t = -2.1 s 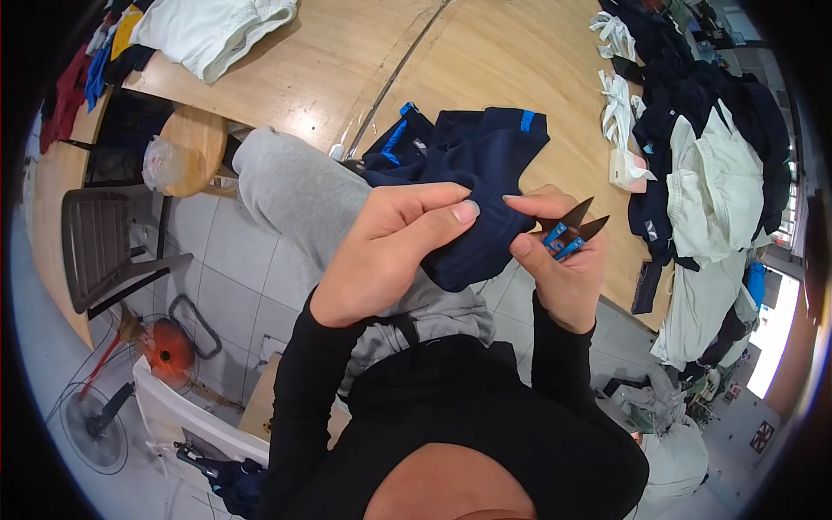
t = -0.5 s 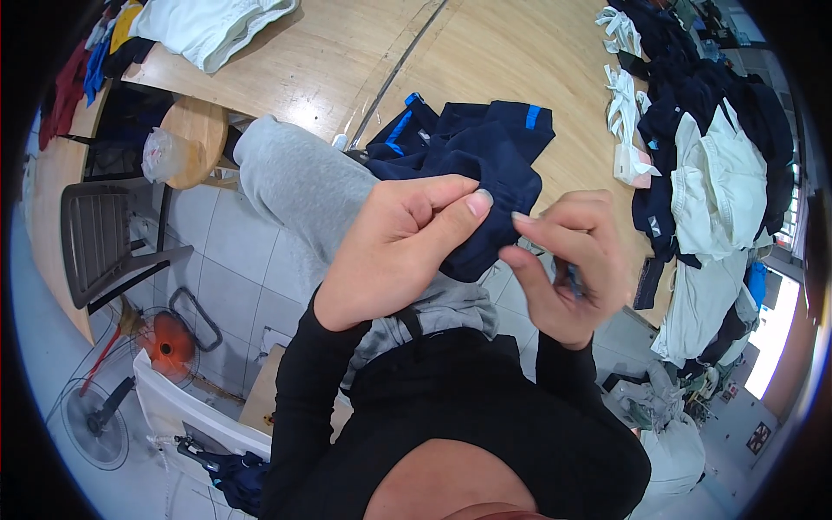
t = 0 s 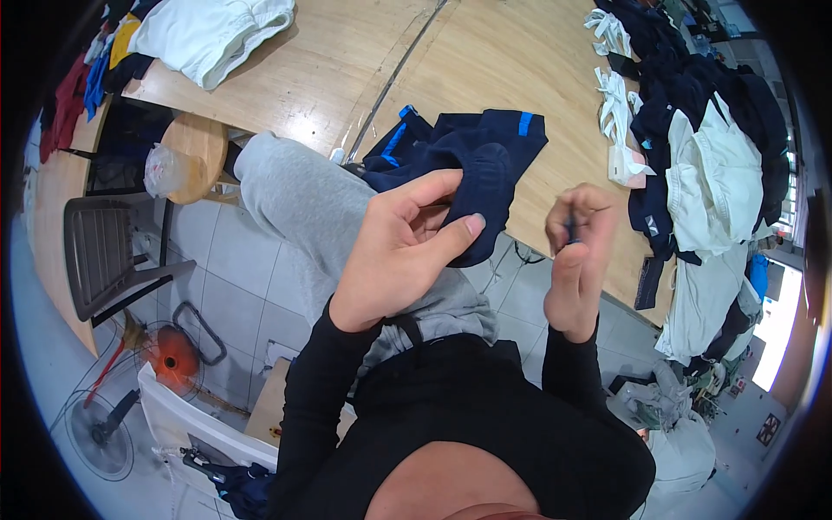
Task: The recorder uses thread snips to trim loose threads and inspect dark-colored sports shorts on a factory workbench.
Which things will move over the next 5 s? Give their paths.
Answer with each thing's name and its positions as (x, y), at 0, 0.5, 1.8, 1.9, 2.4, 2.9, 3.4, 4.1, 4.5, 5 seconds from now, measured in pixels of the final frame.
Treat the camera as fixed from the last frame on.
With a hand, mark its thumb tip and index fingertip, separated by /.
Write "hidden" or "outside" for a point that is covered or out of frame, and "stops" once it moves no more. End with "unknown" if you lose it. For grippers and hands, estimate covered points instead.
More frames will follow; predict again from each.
navy sports shorts with blue trim: (465, 159) (472, 159) (422, 122) (428, 126) (467, 172) (454, 166) (481, 178) (455, 179) (475, 195) (472, 210)
blue-handled thread snips: (572, 227) (535, 233) (528, 197) (531, 198) (558, 210) (560, 210) (591, 208) (487, 220) (555, 204) (599, 201)
left hand: (481, 214)/(487, 193) (483, 230)/(480, 188) (399, 181)/(410, 162) (404, 177)/(413, 162) (387, 145)/(395, 98) (395, 126)/(387, 116) (446, 208)/(442, 165) (423, 228)/(422, 229) (411, 214)/(408, 182) (358, 174)/(385, 171)
right hand: (562, 227)/(563, 207) (498, 229)/(528, 211) (528, 201)/(539, 194) (532, 201)/(543, 194) (567, 202)/(562, 198) (564, 200)/(560, 198) (582, 190)/(570, 190) (451, 215)/(459, 204) (553, 204)/(540, 189) (588, 195)/(574, 189)

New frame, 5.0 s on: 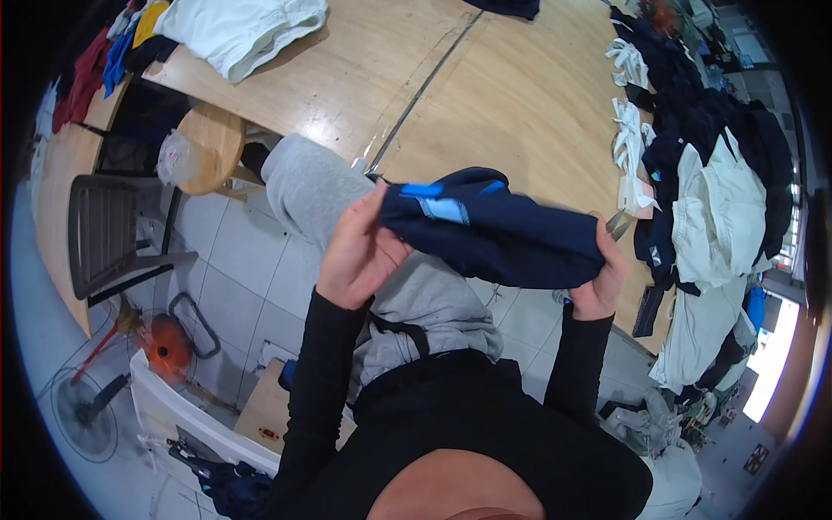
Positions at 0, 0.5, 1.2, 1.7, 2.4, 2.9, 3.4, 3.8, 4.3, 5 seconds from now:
navy sports shorts with blue trim: (491, 231) (463, 241) (505, 233) (482, 218) (467, 205) (464, 203) (480, 225) (523, 201) (482, 153) (496, 151)
blue-handled thread snips: (611, 231) (616, 227) (612, 224) (589, 209) (506, 259) (503, 260) (532, 216) (652, 214) (578, 210) (541, 204)
left hand: (384, 186)/(412, 187) (358, 207)/(368, 238) (481, 290)/(478, 252) (469, 233)/(484, 223) (463, 250)/(460, 205) (460, 248)/(454, 205) (473, 223)/(481, 190) (466, 231)/(479, 188) (419, 168)/(409, 127) (403, 125)/(392, 116)
right hand: (601, 225)/(588, 218) (606, 215)/(596, 226) (584, 218)/(575, 231) (568, 185)/(557, 175) (475, 260)/(491, 249) (477, 254)/(488, 253) (505, 215)/(511, 195) (642, 187)/(638, 185) (549, 196)/(551, 186) (570, 163)/(577, 153)

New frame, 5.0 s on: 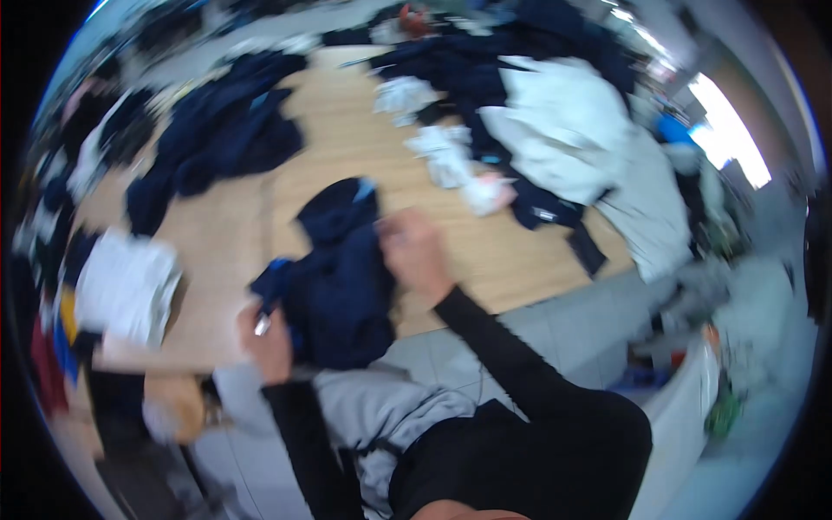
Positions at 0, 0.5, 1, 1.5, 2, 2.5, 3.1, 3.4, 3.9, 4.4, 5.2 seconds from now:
navy sports shorts with blue trim: (335, 279) (346, 268) (346, 260) (341, 266) (341, 280) (325, 293) (317, 302) (309, 310) (331, 284) (346, 273) (344, 271)
blue-handled thread snips: (395, 286) (372, 303) (352, 286) (364, 281) (398, 265) (403, 277) (406, 271) (401, 280) (365, 301) (329, 325) (337, 317)
left hand: (271, 309)/(260, 308) (278, 315)/(276, 309) (324, 331)/(316, 324) (292, 322)/(276, 300) (258, 321)/(251, 311) (251, 322)/(261, 314) (237, 347)/(234, 318) (234, 357)/(228, 333) (278, 323)/(262, 307) (319, 341)/(315, 316) (321, 340)/(309, 343)
right hand: (386, 240)/(384, 229) (357, 306)/(359, 300) (325, 312)/(329, 298) (339, 317)/(334, 298) (385, 274)/(383, 263) (374, 295)/(376, 291) (387, 278)/(383, 279) (383, 292)/(378, 294) (346, 308)/(350, 307) (328, 340)/(335, 333) (330, 330)/(336, 323)

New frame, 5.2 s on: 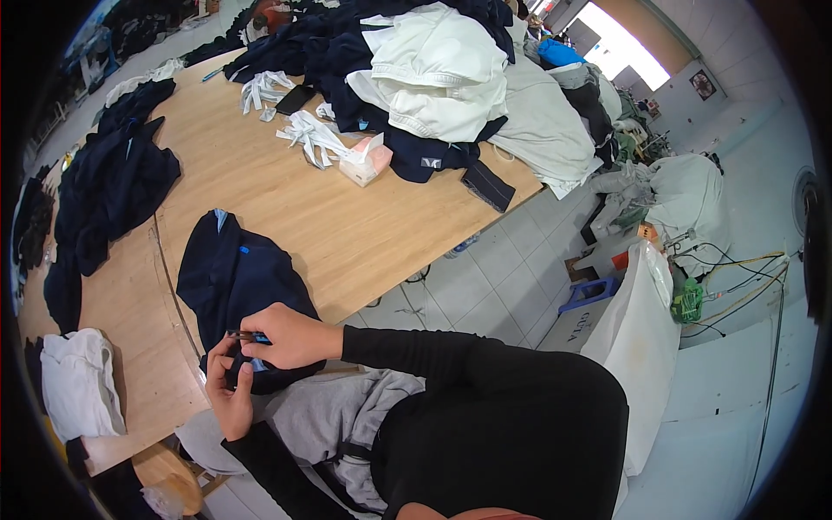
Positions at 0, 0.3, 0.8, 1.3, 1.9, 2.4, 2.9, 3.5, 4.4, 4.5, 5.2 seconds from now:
navy sports shorts with blue trim: (243, 289) (243, 292) (243, 292) (240, 293) (241, 290) (242, 289) (249, 303) (235, 318) (246, 288) (249, 290) (240, 299)
blue-handled thread snips: (251, 337) (253, 329) (254, 327) (254, 324) (251, 333) (252, 337) (274, 301) (314, 242) (259, 343) (259, 348) (265, 351)
right hand: (249, 352)/(253, 344) (251, 345)/(254, 338) (255, 339)/(255, 333) (254, 338)/(256, 332) (252, 347)/(250, 338) (251, 358)/(255, 346) (446, 78)/(496, 52) (282, 244)/(277, 228) (261, 358)/(249, 347) (261, 361)/(250, 350) (262, 363)/(254, 354)

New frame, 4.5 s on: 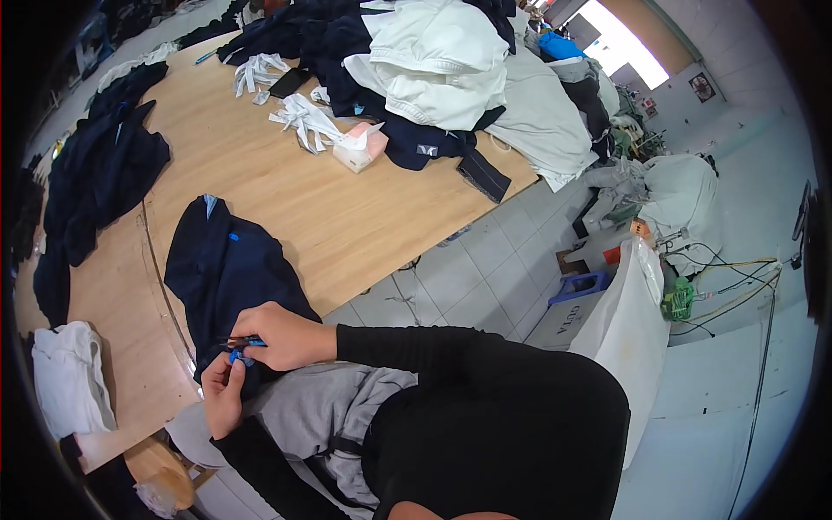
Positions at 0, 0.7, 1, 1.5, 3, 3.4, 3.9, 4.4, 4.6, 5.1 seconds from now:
navy sports shorts with blue trim: (237, 282) (227, 291) (209, 295) (205, 304) (211, 306) (209, 307) (209, 310) (210, 310) (209, 309) (209, 291)
blue-handled thread snips: (247, 342) (253, 345) (263, 281) hidden (265, 336) (272, 338) (270, 326) (273, 336) (273, 337) (279, 303)
left hand: (234, 358)/(241, 367) (240, 361)/(244, 368) (239, 316)/(250, 321) (234, 333)/(227, 323) (232, 356)/(193, 342) (238, 362)/(193, 345) (241, 365)/(195, 342) (243, 368)/(197, 343) (245, 367)/(199, 342) (268, 370)/(223, 332)
right hand: (250, 356)/(238, 344) (250, 358)/(242, 349) (240, 288)/(233, 285) (289, 315)/(285, 313) (261, 347)/(263, 339) (259, 353)/(261, 338) (258, 345)/(259, 328) (260, 354)/(259, 337) (258, 346)/(257, 332) (251, 325)/(223, 293)

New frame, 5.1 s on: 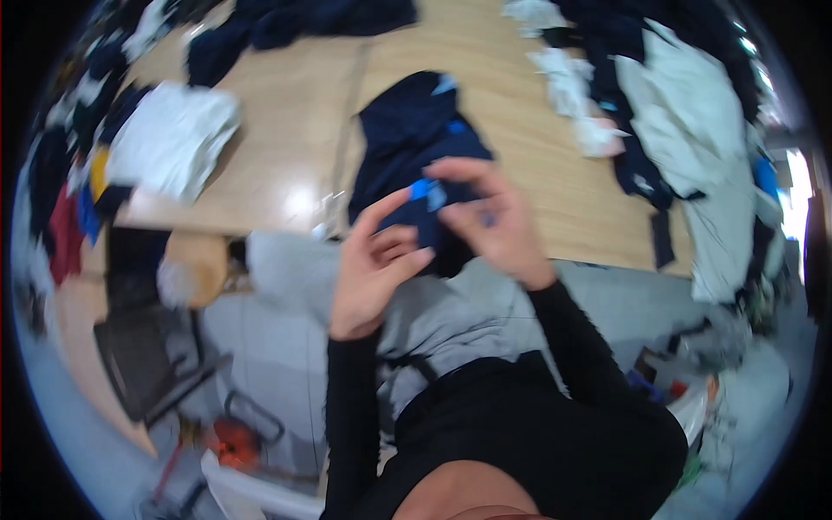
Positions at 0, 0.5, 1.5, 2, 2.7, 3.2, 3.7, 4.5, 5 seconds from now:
navy sports shorts with blue trim: (419, 156) (444, 156) (409, 177) (394, 187) (420, 190) (414, 190) (391, 183) (515, 175) (419, 183)
blue-handled thread snips: (486, 216) (435, 234) (515, 256) (555, 227) (593, 169) (603, 169) (530, 197) (663, 157) (509, 168)
left hand: (422, 264)/(398, 200) (403, 252)/(396, 242) (337, 267)/(342, 258) (310, 263)/(303, 240) (369, 255)/(354, 217) (326, 236)/(349, 259) (402, 244)/(396, 240) (356, 189)/(353, 167) (357, 216)/(353, 198)
right hand: (441, 214)/(435, 167) (417, 258)/(411, 227) (501, 231)/(507, 232) (560, 199)/(560, 201) (578, 155)/(572, 134) (578, 150)/(583, 164) (492, 203)/(497, 164) (612, 136)/(615, 112) (503, 166)/(494, 167)

